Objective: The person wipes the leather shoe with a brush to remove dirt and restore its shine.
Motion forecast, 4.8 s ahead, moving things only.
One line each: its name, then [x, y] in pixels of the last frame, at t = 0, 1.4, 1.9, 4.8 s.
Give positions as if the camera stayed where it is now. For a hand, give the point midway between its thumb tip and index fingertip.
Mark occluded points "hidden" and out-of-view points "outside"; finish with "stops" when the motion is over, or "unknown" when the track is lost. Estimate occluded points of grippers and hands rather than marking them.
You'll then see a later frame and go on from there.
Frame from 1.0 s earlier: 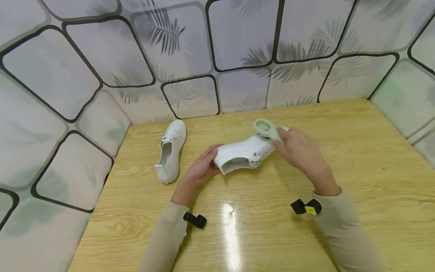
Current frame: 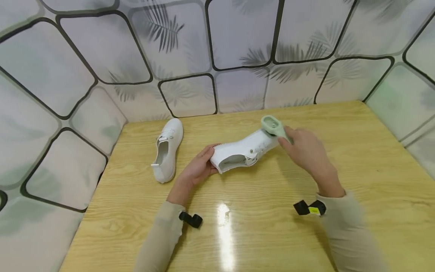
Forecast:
pale green shoe brush: hidden [273, 136] [256, 146] [244, 151]

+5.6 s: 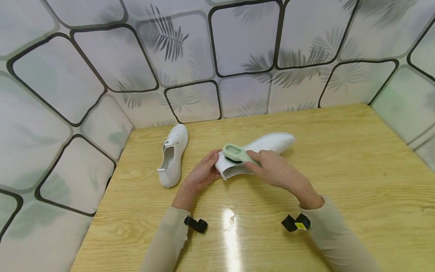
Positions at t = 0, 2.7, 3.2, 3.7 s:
pale green shoe brush: [245, 158] [274, 138] [291, 134] [307, 133]
right hand: [249, 156] [277, 136] [292, 133] [305, 131]

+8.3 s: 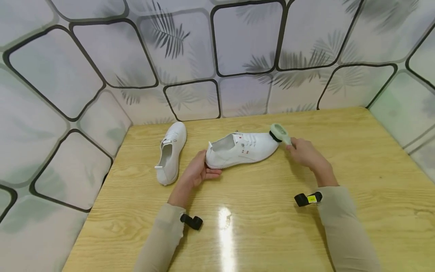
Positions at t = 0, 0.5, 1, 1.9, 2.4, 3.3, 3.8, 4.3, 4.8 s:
white leather shoe: [243, 150] [242, 149] [240, 151] [241, 151] [240, 151] [240, 152] [235, 154] [212, 152] [192, 150]
pale green shoe brush: [287, 141] [285, 149] [289, 148] [295, 146] [293, 149] stops
left hand: [212, 151] [216, 160] [213, 159] [212, 158] [212, 159] [210, 159] [210, 166] [198, 179] [192, 183]
right hand: [282, 149] [283, 159] unknown

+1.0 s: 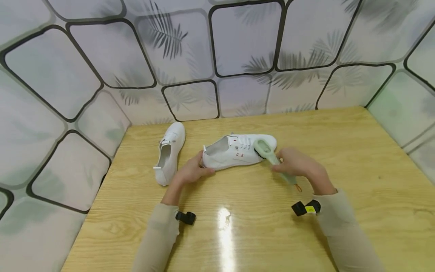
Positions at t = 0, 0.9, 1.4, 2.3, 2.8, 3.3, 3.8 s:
white leather shoe: [239, 151] [240, 152] [239, 151] [239, 153] [234, 154] [211, 153] [191, 151]
left hand: [212, 160] [210, 158] [211, 159] [208, 160] [209, 167] [196, 180] [190, 183]

